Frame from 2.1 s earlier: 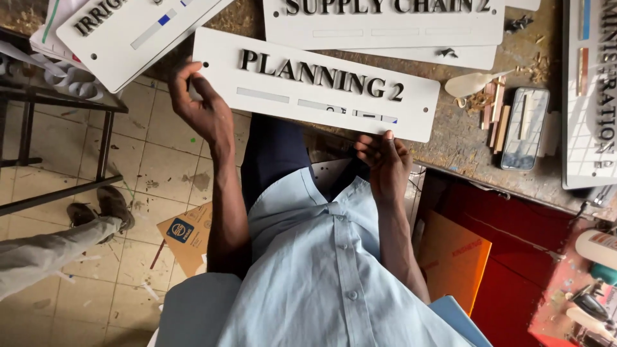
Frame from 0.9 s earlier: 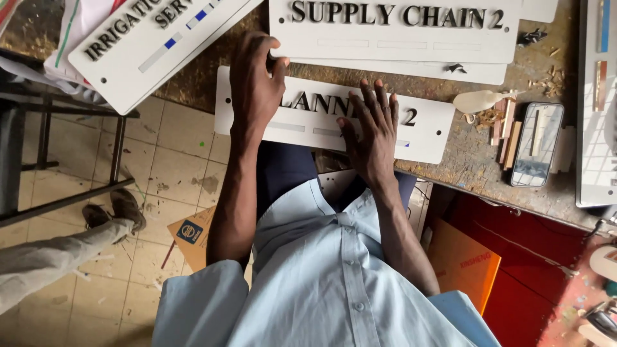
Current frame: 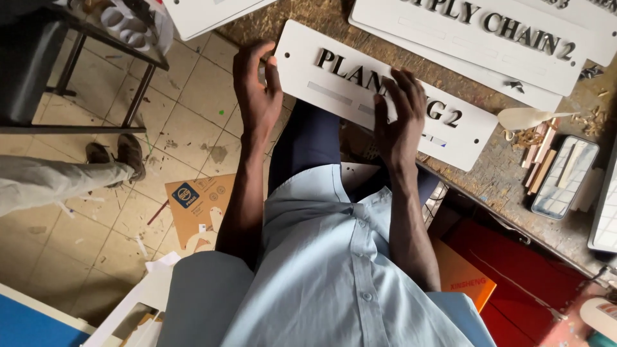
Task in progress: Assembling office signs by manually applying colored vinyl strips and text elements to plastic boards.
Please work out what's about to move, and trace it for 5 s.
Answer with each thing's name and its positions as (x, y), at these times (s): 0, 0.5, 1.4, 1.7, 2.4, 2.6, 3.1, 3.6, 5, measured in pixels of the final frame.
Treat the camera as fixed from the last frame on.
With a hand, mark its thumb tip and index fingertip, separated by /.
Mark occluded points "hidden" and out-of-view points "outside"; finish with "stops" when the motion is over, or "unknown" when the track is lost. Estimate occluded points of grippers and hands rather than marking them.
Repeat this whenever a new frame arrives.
left hand: (274, 59)/(274, 45) (307, 58)/(311, 50) (308, 57)/(315, 55) (311, 58)/(317, 56) (362, 95)/(364, 92) (363, 95)/(368, 91) (362, 96)/(368, 93) (362, 97)/(368, 94) (418, 124)/(425, 124)
right hand: (376, 94)/(381, 80) (330, 76)/(325, 73) (339, 84)/(327, 84) (330, 80)/(329, 84) (375, 109)/(374, 104) (381, 106)/(374, 105) (389, 108)/(376, 109) (382, 112)/(377, 109) (426, 133)/(419, 135)

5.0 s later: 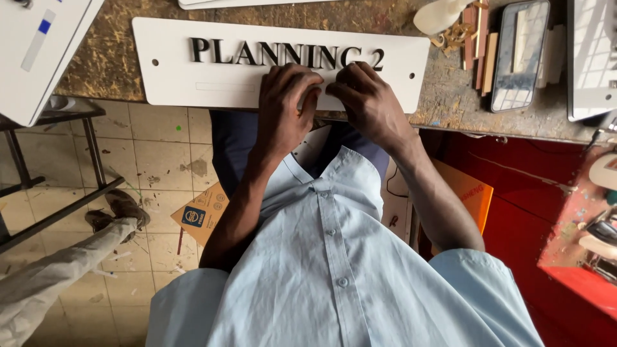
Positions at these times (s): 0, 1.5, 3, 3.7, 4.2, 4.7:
blue plastic strip: hidden hidden hidden hidden (558, 65) (506, 95)
left hand: (317, 87)/(322, 85) (323, 98)/(328, 97) (454, 103)/(457, 98) (521, 119)/(548, 105) (500, 122)/(518, 110) (506, 89)/(506, 69)
right hand: (336, 87)/(331, 93) (435, 107)/(441, 105) (476, 81)/(492, 75) (547, 94)/(565, 85) (549, 93)/(568, 84) (513, 111)/(524, 105)

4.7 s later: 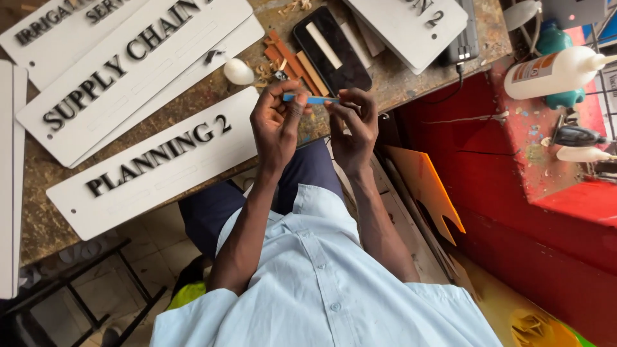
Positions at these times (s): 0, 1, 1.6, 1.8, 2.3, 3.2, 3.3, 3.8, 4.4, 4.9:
blue plastic strip: (310, 99) (214, 153) (187, 187) (197, 178) (150, 172) (182, 162) (169, 161) (152, 169) (101, 188) (48, 206)
small translucent glue bottle: (238, 71) (238, 71) (238, 71) (238, 71) (238, 71) (238, 71) (238, 71) (238, 71) (232, 74) (152, 182)
left hand: (301, 97)/(296, 81) (227, 158)/(197, 138) (166, 187)/(174, 179) (174, 181)/(176, 181) (145, 181)/(146, 171) (172, 169)/(168, 162) (164, 169)/(158, 163) (143, 172)/(140, 165) (93, 197)/(94, 189) (56, 220)/(53, 213)
right hand: (332, 105)/(327, 99) (239, 164)/(241, 151) (195, 189)/(204, 181) (190, 176)/(201, 172) (144, 165)/(170, 171) (228, 146)/(223, 138) (234, 138)/(233, 131) (251, 122)/(242, 112) (230, 80)/(237, 62) (146, 193)/(157, 168)

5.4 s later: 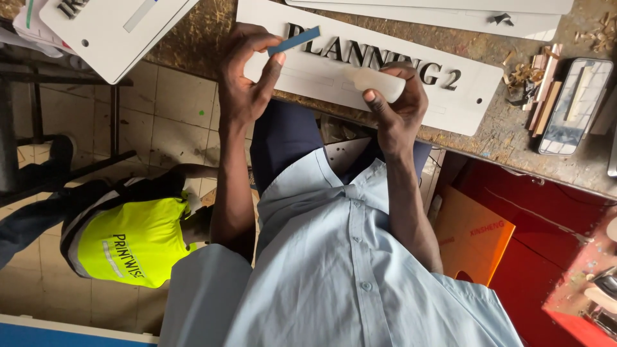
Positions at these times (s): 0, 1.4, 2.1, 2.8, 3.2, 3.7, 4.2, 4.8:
blue plastic strip: (294, 40) (284, 43) (284, 45) (284, 45) (283, 44) (281, 50) stops
small translucent glue bottle: (378, 84) (330, 84) (328, 86) (332, 89) (342, 90) (341, 89) (355, 91) (367, 94)
left hand: (280, 55)/(282, 46) (269, 57)/(271, 49) (269, 59)/(272, 50) (269, 59)/(272, 51) (270, 57)/(272, 51) (272, 57)/(271, 45) (271, 64)/(272, 52) (271, 62)/(271, 52)
right hand: (367, 94)/(383, 78) (315, 90)/(330, 75) (313, 92)/(328, 77) (317, 94)/(333, 81) (327, 96)/(342, 82) (324, 93)/(340, 78) (338, 94)/(354, 80) (355, 98)/(370, 85)

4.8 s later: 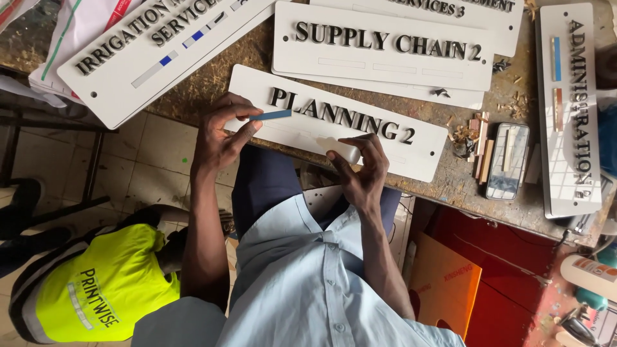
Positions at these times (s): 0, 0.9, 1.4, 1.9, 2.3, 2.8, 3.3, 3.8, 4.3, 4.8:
blue plastic strip: (270, 115) (269, 115) (277, 119) (283, 124) (295, 132) (287, 131) stops
small translucent glue bottle: (341, 149) (357, 152) (427, 122) (414, 104) stops
left hand: (260, 121)/(261, 113) (258, 121)/(259, 114) (263, 122)/(268, 116) (266, 124)/(272, 119) (278, 131)/(282, 127) (267, 128)/(271, 123) (263, 124)/(267, 120) stops
right hand: (331, 152)/(343, 142) (352, 153)/(361, 143) (414, 123)/(432, 106) (419, 118)/(451, 104) (318, 147)/(315, 132) (312, 139)/(310, 134) stops

